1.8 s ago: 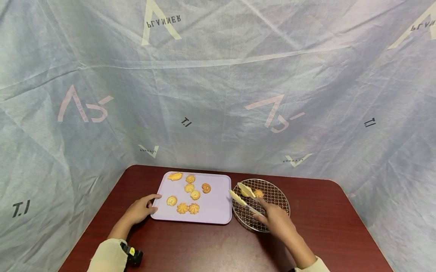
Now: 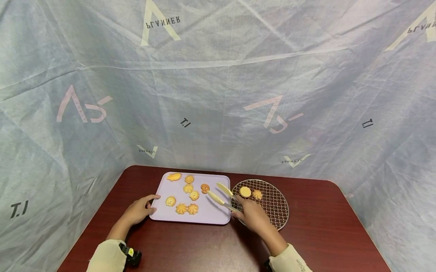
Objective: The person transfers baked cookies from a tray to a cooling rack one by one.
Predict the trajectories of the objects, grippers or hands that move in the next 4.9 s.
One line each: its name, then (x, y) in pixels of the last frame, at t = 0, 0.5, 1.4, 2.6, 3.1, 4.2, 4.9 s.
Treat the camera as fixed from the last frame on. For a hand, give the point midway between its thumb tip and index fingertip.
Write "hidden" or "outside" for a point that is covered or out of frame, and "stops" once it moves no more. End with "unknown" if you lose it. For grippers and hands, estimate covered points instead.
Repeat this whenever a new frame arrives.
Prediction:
metal tongs with yellow tips: (229, 200) (224, 200) (221, 198) (222, 198) (225, 199) (234, 200) (246, 203)
brown pretzel-shaped cookie: (205, 189) (205, 189) (205, 188) (207, 187) (210, 188) (219, 188) (230, 189)
right hand: (234, 205) (229, 203) (225, 202) (227, 203) (231, 204) (242, 207) (253, 210)

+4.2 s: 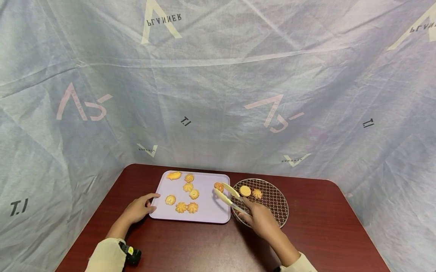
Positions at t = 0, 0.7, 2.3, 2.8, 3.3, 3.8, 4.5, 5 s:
metal tongs with yellow tips: (234, 199) (245, 202) (276, 203) (281, 206) (281, 207) (282, 207) (279, 205) (273, 204)
brown pretzel-shaped cookie: (219, 187) (230, 188) (262, 186) (269, 189) (270, 192) stops
right hand: (242, 206) (253, 209) (284, 212) (290, 213) (290, 214) (291, 214) (286, 213) (280, 212)

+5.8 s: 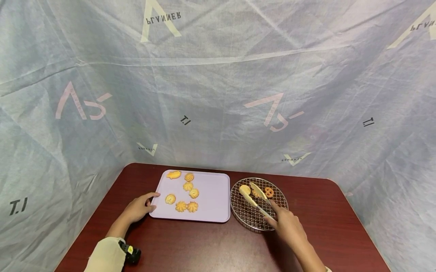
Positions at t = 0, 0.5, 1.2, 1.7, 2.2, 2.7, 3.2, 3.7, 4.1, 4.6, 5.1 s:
metal tongs with yellow tips: (260, 202) (251, 202) (242, 202) (235, 202) (224, 203) (214, 201) (208, 200) (208, 201) (209, 200) (210, 200) (213, 201)
right hand: (267, 209) (259, 208) (248, 208) (240, 208) (231, 208) (220, 206) (214, 205) (213, 206) (214, 204) (215, 204) (218, 205)

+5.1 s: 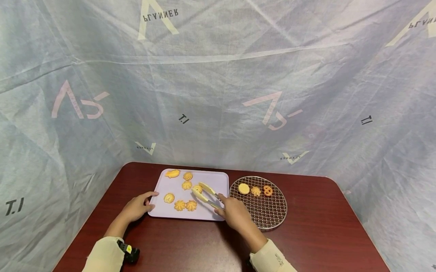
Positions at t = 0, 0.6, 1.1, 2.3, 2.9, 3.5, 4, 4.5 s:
metal tongs with yellow tips: (212, 199) (215, 200) (217, 200) (225, 202) (233, 203) (243, 207) (251, 212) (254, 214)
round golden cookie: (198, 189) (200, 190) (202, 190) (211, 191) (218, 191) (229, 194) (237, 199) (240, 202)
right hand: (217, 203) (220, 204) (222, 205) (232, 207) (240, 209) (250, 213) (259, 218) (262, 221)

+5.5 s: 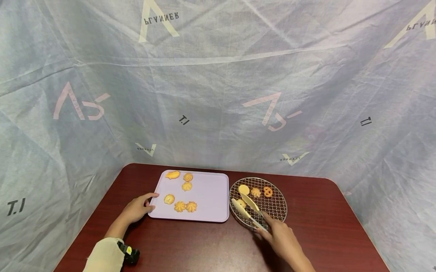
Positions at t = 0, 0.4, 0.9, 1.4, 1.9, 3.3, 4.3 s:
metal tongs with yellow tips: (253, 214) (249, 214) (243, 214) (236, 213) (229, 213) (215, 214) (208, 213)
right hand: (260, 221) (257, 220) (251, 219) (244, 219) (236, 218) (222, 220) (215, 218)

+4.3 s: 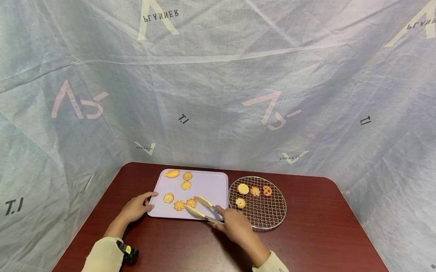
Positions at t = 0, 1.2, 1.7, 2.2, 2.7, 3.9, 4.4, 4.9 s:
metal tongs with yellow tips: (208, 212) (209, 209) (211, 208) (214, 207) (219, 207) (244, 207) (253, 210) (261, 212)
flower-shaped golden cookie: (191, 204) (194, 199) (196, 197) (199, 197) (204, 196) (228, 193) (237, 194) (245, 196)
right hand: (215, 217) (217, 214) (220, 213) (222, 213) (228, 214) (253, 215) (262, 216) (270, 219)

